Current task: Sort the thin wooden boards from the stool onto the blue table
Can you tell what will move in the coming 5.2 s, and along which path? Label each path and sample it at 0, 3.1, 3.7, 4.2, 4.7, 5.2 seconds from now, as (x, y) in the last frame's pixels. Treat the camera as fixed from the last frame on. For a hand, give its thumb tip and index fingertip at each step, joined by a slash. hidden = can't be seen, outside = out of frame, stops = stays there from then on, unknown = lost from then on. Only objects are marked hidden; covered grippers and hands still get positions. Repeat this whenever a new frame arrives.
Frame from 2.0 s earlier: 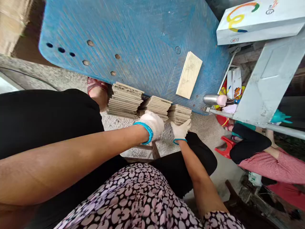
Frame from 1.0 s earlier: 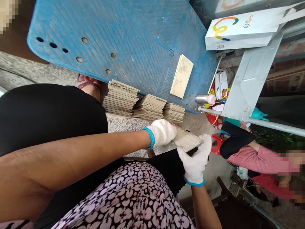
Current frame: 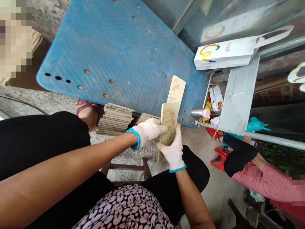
thin wooden board: (169, 124) (175, 94) stops
thin wooden board: hidden (169, 125) (177, 157) (180, 139) (178, 125) (180, 103)
left hand: (166, 130)/(167, 131) (149, 146)/(150, 143) (164, 151)/(165, 150) (174, 146)/(170, 146) (174, 135)/(168, 140) (157, 144)/(157, 140)
right hand: (157, 142)/(177, 127) (165, 137)/(182, 134) (176, 163)/(202, 153) (171, 156)/(192, 145) (160, 146)/(182, 133) (174, 108)/(186, 105)

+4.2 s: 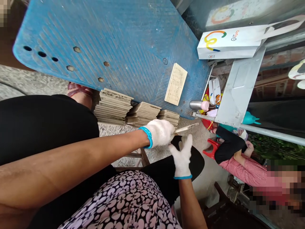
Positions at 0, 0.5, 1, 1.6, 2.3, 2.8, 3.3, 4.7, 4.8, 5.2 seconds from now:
thin wooden board: (183, 128) (181, 116) (182, 94) (177, 83) stops
thin wooden board: hidden hidden hidden hidden hidden (168, 116) (168, 116) (173, 108) (169, 101) (167, 94)
left hand: (173, 136)/(169, 136) (175, 125)/(169, 130) (157, 133)/(157, 130) (142, 138)/(146, 135) (144, 137)/(147, 132) (144, 138)/(146, 133) unknown
right hand: (170, 145)/(190, 136) (160, 136)/(181, 124) (174, 99)/(185, 96) (173, 86)/(182, 89) (175, 109)/(187, 108) (162, 126)/(180, 124) (164, 127)/(181, 124) (158, 131)/(183, 116) (154, 129)/(181, 112) (161, 116)/(175, 104)

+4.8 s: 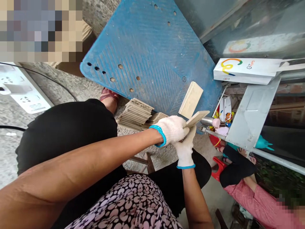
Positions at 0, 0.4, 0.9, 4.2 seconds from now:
thin wooden board: (195, 120) (194, 114) (198, 100) (194, 99)
left hand: (187, 130)/(180, 134) (188, 128)/(181, 123) unknown
right hand: (170, 139)/(195, 127) (177, 128)/(190, 119) (189, 103)/(199, 103) (185, 159)/(214, 156)

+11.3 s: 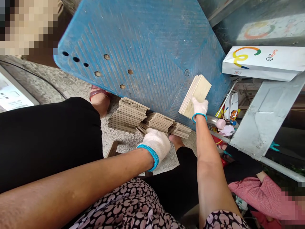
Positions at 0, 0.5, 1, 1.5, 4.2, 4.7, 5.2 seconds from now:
thin wooden board: hidden (182, 127) (181, 128) (181, 128) (200, 97) stops
right hand: (192, 97)/(202, 100) (177, 134)/(194, 134) (173, 133)/(191, 136) (179, 139)/(195, 140) (191, 97)/(204, 98) (189, 98)/(202, 98) (197, 109)/(207, 110)

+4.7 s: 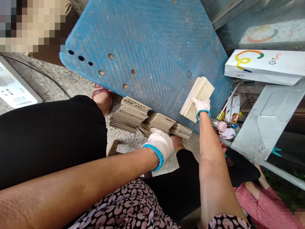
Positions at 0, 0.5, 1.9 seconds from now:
thin wooden board: (182, 129) (182, 129) (189, 149)
right hand: (191, 99)/(204, 100) (198, 110)/(209, 112) (189, 152)/(209, 154)

